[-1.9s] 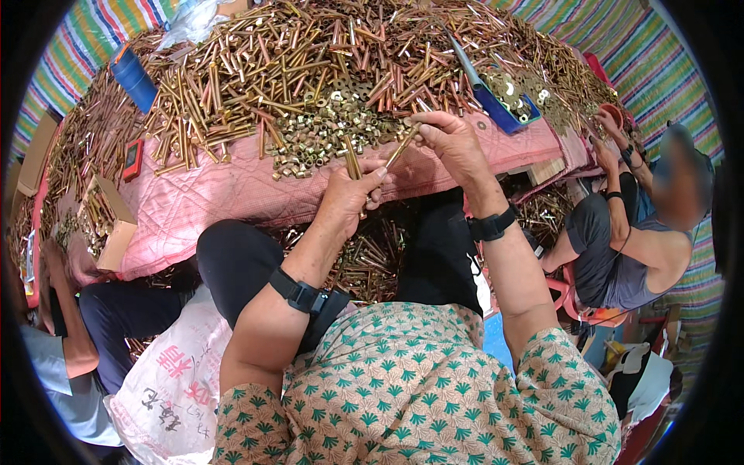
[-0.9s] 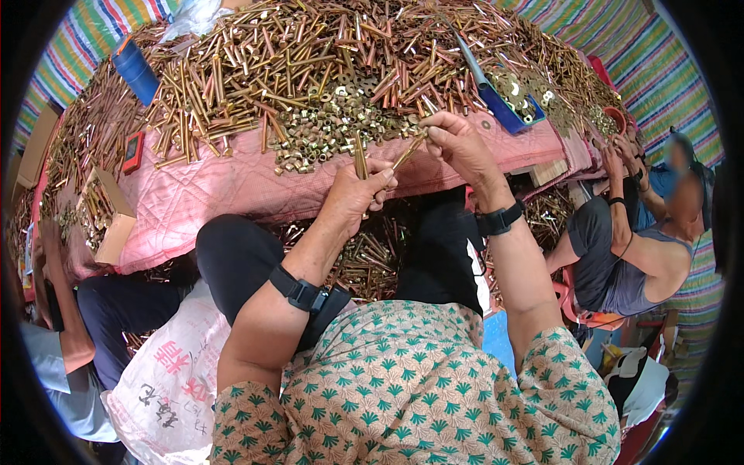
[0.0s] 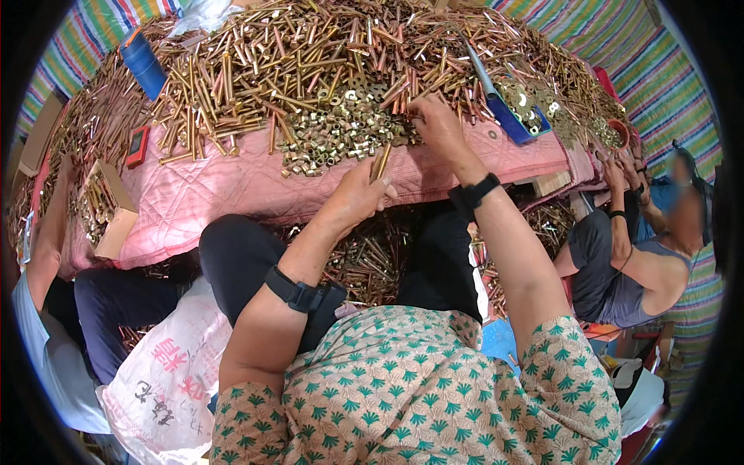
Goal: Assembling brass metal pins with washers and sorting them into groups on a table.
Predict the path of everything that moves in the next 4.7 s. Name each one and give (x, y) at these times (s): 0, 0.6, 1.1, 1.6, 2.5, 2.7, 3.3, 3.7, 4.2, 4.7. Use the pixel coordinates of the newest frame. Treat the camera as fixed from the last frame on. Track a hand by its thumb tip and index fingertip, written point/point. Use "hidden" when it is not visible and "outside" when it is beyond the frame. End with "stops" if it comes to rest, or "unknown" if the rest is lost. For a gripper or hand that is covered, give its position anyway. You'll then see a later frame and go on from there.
brass bolt pin: (384, 162) (367, 150) (395, 161) (400, 163) (404, 162) (407, 162) (402, 162) (382, 146) (391, 153) (412, 154)
brass bolt pin: (375, 169) (350, 161) (373, 174) (376, 175) (380, 175) (383, 177) (371, 170) (353, 165) (361, 167) (370, 169)
copper-colored metal sleeve: hidden hidden hidden hidden (436, 131) (428, 136) (414, 150) (381, 148) (390, 155) (408, 158)
left hand: (392, 177)/(394, 179) (366, 157)/(377, 157) (393, 177)/(399, 176) (398, 181)/(403, 182) (400, 180)/(405, 180) (399, 182)/(403, 180) (395, 168)/(402, 175) (377, 163)/(382, 161) (386, 168)/(388, 164) (396, 175)/(398, 168)
right hand: (416, 119)/(413, 108) (405, 145)/(408, 137) (409, 137)/(413, 136) (414, 143)/(407, 135) (452, 108)/(444, 108) (443, 114)/(435, 114) (407, 157)/(404, 155) (417, 142)/(416, 138) (421, 133)/(417, 131) (431, 137)/(424, 128)

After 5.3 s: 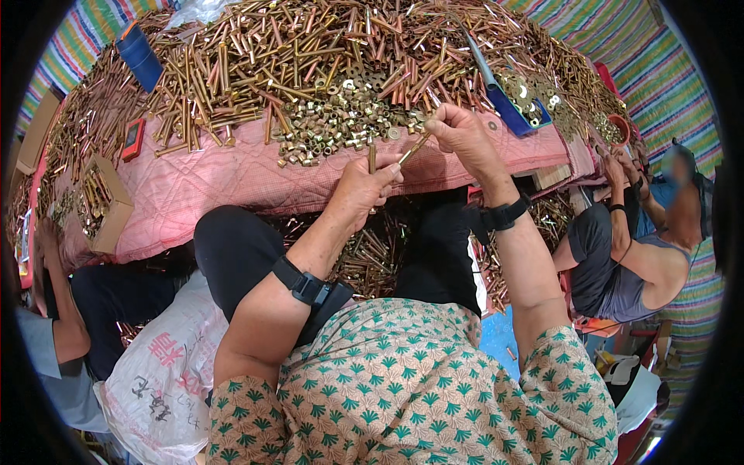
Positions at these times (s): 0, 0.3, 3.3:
left hand: (400, 167)/(400, 160) (400, 169)/(400, 162) (257, 232)/(264, 230)

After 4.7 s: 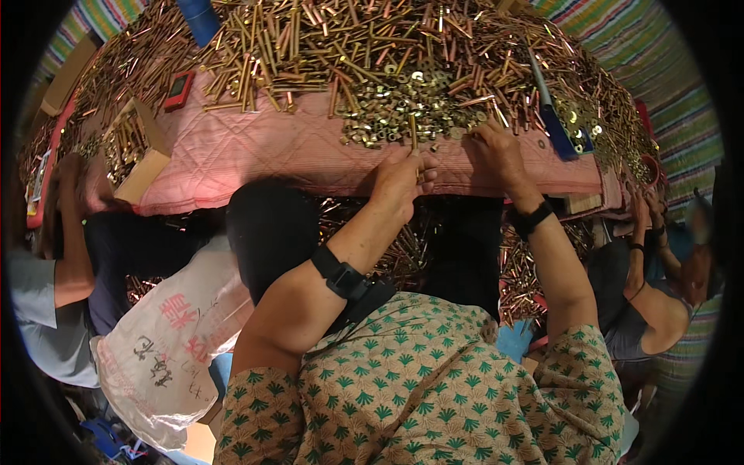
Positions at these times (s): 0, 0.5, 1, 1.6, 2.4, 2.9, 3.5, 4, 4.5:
brass bolt pin: (413, 135) (438, 146) (450, 156) (458, 155) (474, 169) (481, 164) (433, 111) (466, 145) (473, 154)
left hand: (421, 151)/(429, 149) (437, 165)/(444, 159) (447, 174)/(450, 174) (454, 174)/(458, 174) (457, 178)/(457, 174) (464, 176)/(467, 173) (429, 130)/(432, 128) (453, 160)/(456, 154) (456, 167)/(457, 162)
right hand: (474, 140)/(478, 135) (471, 143)/(471, 133) (473, 136)/(480, 142) (472, 160)/(475, 149) (501, 163)/(490, 145) (483, 157)/(482, 151) (440, 150)/(437, 143) (503, 131)/(498, 121) (498, 139)/(491, 129)

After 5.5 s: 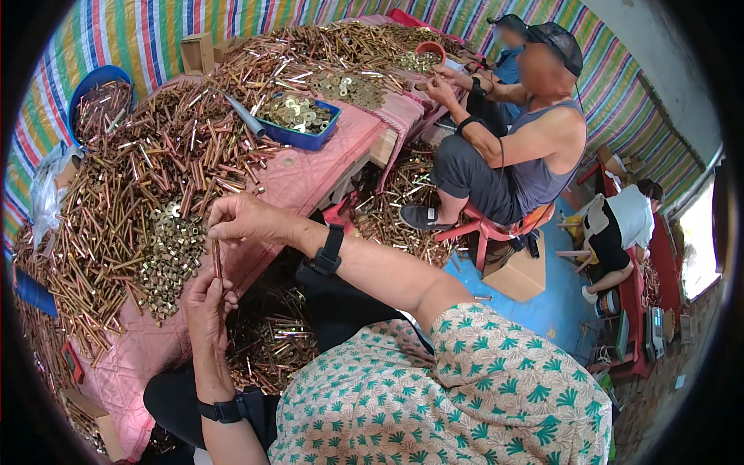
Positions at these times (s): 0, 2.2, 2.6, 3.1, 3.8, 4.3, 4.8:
bunch of brass bolt pins: hidden hidden hidden hidden hidden (114, 283) (164, 293)
left hand: (216, 279)/(218, 270) (223, 288)/(229, 279) (198, 283)/(205, 273) (171, 287)/(173, 276) (123, 342)/(121, 336) (124, 337)/(121, 327) (170, 303)/(183, 297)
right hand: (210, 238)/(212, 233) (243, 224)/(243, 224) (199, 201)/(188, 191) (192, 209)/(181, 212) (137, 303)/(135, 304) (109, 277)/(108, 274) (154, 275)/(155, 279)

